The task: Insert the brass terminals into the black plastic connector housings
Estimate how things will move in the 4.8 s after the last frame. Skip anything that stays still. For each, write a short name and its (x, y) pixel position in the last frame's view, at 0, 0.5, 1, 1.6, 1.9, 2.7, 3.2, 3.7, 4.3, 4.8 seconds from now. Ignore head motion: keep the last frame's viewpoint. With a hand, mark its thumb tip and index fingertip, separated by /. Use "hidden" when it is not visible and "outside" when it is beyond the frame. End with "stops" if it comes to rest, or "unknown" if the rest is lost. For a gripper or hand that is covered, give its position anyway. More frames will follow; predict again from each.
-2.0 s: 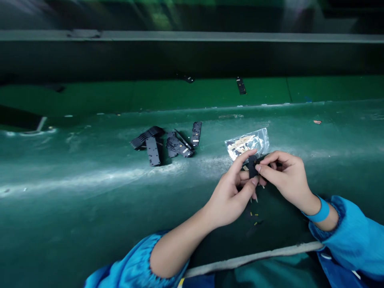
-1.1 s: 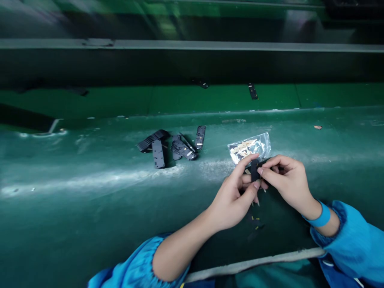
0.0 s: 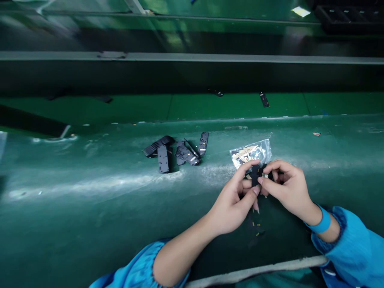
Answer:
black plastic connector housing: (255, 175) (257, 177) (257, 177) (258, 180) (257, 179) (259, 180) (257, 176) (258, 177) (260, 181) (260, 183)
left hand: (260, 186)/(259, 163) (260, 188)/(261, 165) (258, 189)/(261, 166) (259, 192)/(265, 167) (259, 190)/(263, 166) (260, 193)/(266, 168) (261, 188)/(260, 163) (262, 191)/(264, 164) (257, 183)/(264, 170) (262, 189)/(266, 179)
right hand: (261, 179)/(264, 175) (265, 174)/(267, 180) (265, 175)/(267, 181) (266, 175)/(267, 182) (266, 178)/(266, 178) (265, 177)/(268, 181) (263, 180)/(264, 178) (261, 177)/(266, 189) (266, 179)/(269, 184) (265, 178)/(270, 187)

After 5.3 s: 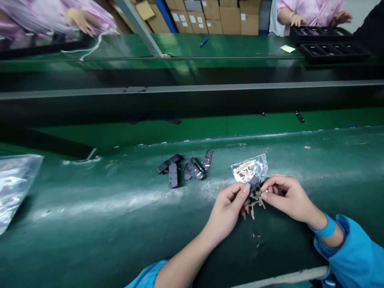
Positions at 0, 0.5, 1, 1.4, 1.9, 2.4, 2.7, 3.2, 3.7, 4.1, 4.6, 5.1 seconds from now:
black plastic connector housing: (254, 185) (257, 190) (256, 193) (256, 194) (258, 197) (260, 209) (256, 155) hidden hidden hidden hidden hidden
small clear bag of terminals: (250, 169) (250, 169) (250, 169) (250, 169) (250, 169) (250, 169) (250, 169) (262, 184) (252, 163) (244, 159) stops
left hand: (254, 186)/(250, 203) (258, 190)/(253, 207) (256, 192)/(255, 207) (257, 192)/(253, 209) (260, 194)/(258, 210) (263, 207)/(255, 224) (251, 184)/(251, 194) (250, 191)/(252, 194) (249, 171)/(247, 160) (255, 204)/(253, 196) (256, 218)/(261, 216) (248, 201)/(242, 213)
right hand: (259, 196)/(260, 196) (262, 190)/(266, 195) (263, 189)/(265, 194) (255, 201)/(260, 201) (267, 188)/(270, 193) (267, 201)/(270, 200) (260, 171)/(265, 184) (277, 207)/(276, 206) (273, 199)/(274, 201) (264, 213)/(267, 213) (258, 225)/(260, 227) (267, 235)/(270, 238)

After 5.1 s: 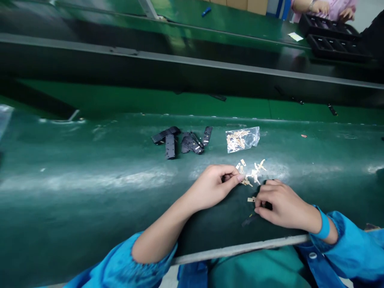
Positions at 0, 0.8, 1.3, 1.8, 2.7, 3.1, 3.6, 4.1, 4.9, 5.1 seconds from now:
small black and gold terminal strip: hidden (255, 178) (242, 182) (250, 176) (250, 182) (250, 182) (249, 175) (244, 174) (246, 181) (245, 181)
left hand: (244, 176)/(237, 188) (248, 181)/(253, 184) unknown
right hand: (258, 210)/(260, 212) (253, 178)/(250, 182) (245, 183)/(242, 180) (256, 183)/(256, 186) (254, 184)/(250, 189) (257, 185)/(251, 191) (263, 171)/(260, 178) (247, 173)/(247, 173) (245, 181)/(249, 184) (243, 183)/(248, 185)

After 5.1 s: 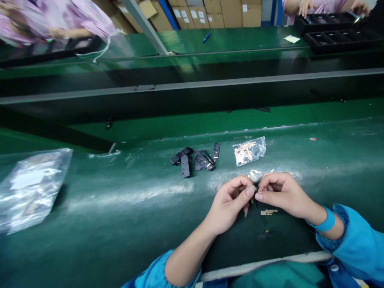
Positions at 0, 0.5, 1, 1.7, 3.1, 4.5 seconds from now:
black plastic connector housing: hidden hidden hidden (214, 173) (214, 166) (265, 181)
black plastic connector housing: hidden hidden hidden (206, 182) (232, 189) (232, 189)
small black and gold terminal strip: (255, 194) (257, 193) (265, 184) (266, 190) (265, 183) (271, 175)
left hand: (257, 188)/(252, 195) (258, 187)/(255, 192) (215, 157)/(201, 174) (214, 175)/(209, 181) (219, 170)/(217, 173) (268, 192)/(265, 168)
right hand: (253, 197)/(259, 198) (254, 197)/(260, 199) (263, 191)/(267, 196) (264, 193)/(268, 197) (266, 186)/(267, 189) (269, 178)/(275, 183)

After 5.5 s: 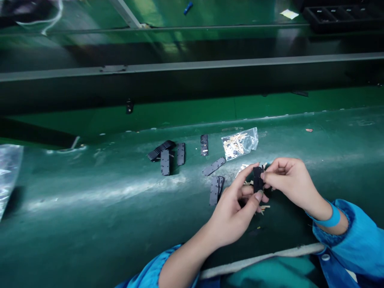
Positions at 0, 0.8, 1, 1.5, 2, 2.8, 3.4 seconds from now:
left hand: (261, 193)/(258, 165) (262, 193)/(256, 165) (262, 192)/(255, 165) (262, 191)/(255, 164) (260, 192)/(253, 164) (254, 191)/(250, 155) (258, 190)/(254, 160)
right hand: (263, 178)/(267, 180) (262, 179)/(265, 180) (261, 179)/(264, 180) (261, 180)/(263, 177) (258, 182)/(264, 177) (261, 170)/(253, 171) (257, 184)/(264, 192)

